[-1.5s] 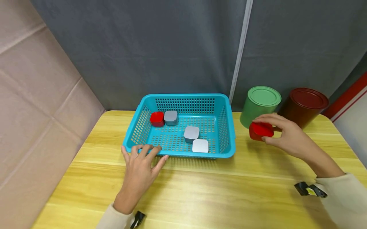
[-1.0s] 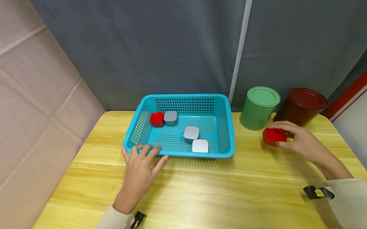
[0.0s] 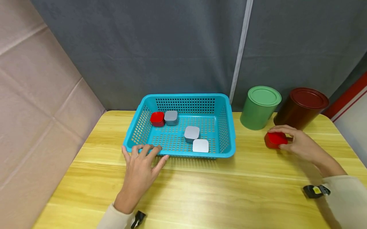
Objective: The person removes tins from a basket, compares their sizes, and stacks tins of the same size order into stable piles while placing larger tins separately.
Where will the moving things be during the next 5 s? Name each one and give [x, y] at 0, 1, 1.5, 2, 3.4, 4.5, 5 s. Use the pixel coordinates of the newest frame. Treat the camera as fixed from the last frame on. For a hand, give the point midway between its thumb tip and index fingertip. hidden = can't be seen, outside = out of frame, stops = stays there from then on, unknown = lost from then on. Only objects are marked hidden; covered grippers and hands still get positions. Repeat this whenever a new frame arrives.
right hand: [275, 140] [271, 138] [255, 130] [232, 124] [190, 137] [194, 147] [195, 148]

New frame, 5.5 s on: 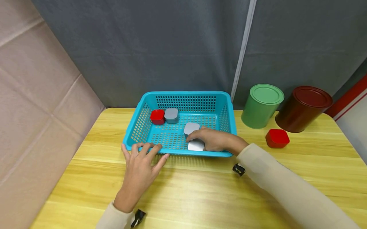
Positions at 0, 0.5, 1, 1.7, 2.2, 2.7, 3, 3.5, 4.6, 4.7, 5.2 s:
silver square tin: [196, 145] [195, 143] [196, 137] [212, 127] [234, 124] [265, 127] [276, 128] [283, 131] stops
right hand: [194, 148] [193, 146] [193, 137] [209, 126] [231, 123] [261, 125] [273, 127] [281, 128] stops

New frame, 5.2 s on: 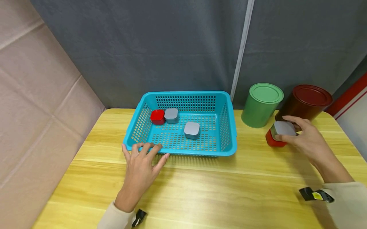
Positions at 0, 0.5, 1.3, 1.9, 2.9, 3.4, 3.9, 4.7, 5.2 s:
right hand: [281, 127] [282, 124] [262, 117] [228, 114] [195, 117] [189, 119] [188, 124] [188, 129] [190, 130]

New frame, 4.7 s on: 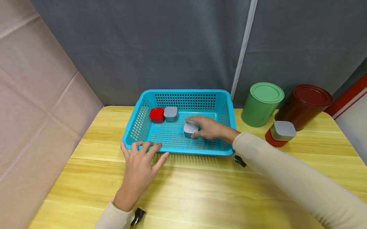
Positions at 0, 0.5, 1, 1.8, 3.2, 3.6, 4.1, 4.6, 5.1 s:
grey square tin: [191, 129] [191, 131] [192, 131] [192, 124] [229, 118] [254, 120] [281, 122] [293, 124] [293, 124]
right hand: [188, 128] [189, 129] [190, 128] [192, 123] [228, 118] [254, 120] [280, 121] [294, 121] [294, 121]

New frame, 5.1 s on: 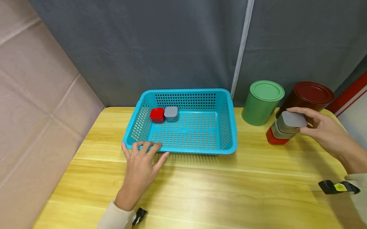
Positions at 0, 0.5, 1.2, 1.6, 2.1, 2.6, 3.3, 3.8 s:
right hand: [295, 119] [294, 119] [297, 117] [291, 114] [258, 112] [224, 104] [192, 96] [182, 91]

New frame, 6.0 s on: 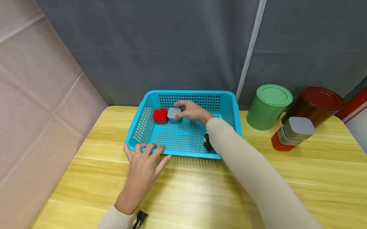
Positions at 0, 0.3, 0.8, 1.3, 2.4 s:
grey square tin: [174, 114] [174, 115] [174, 115] [174, 115] [180, 106]
right hand: [173, 111] [173, 113] [173, 116] [173, 115] [180, 104]

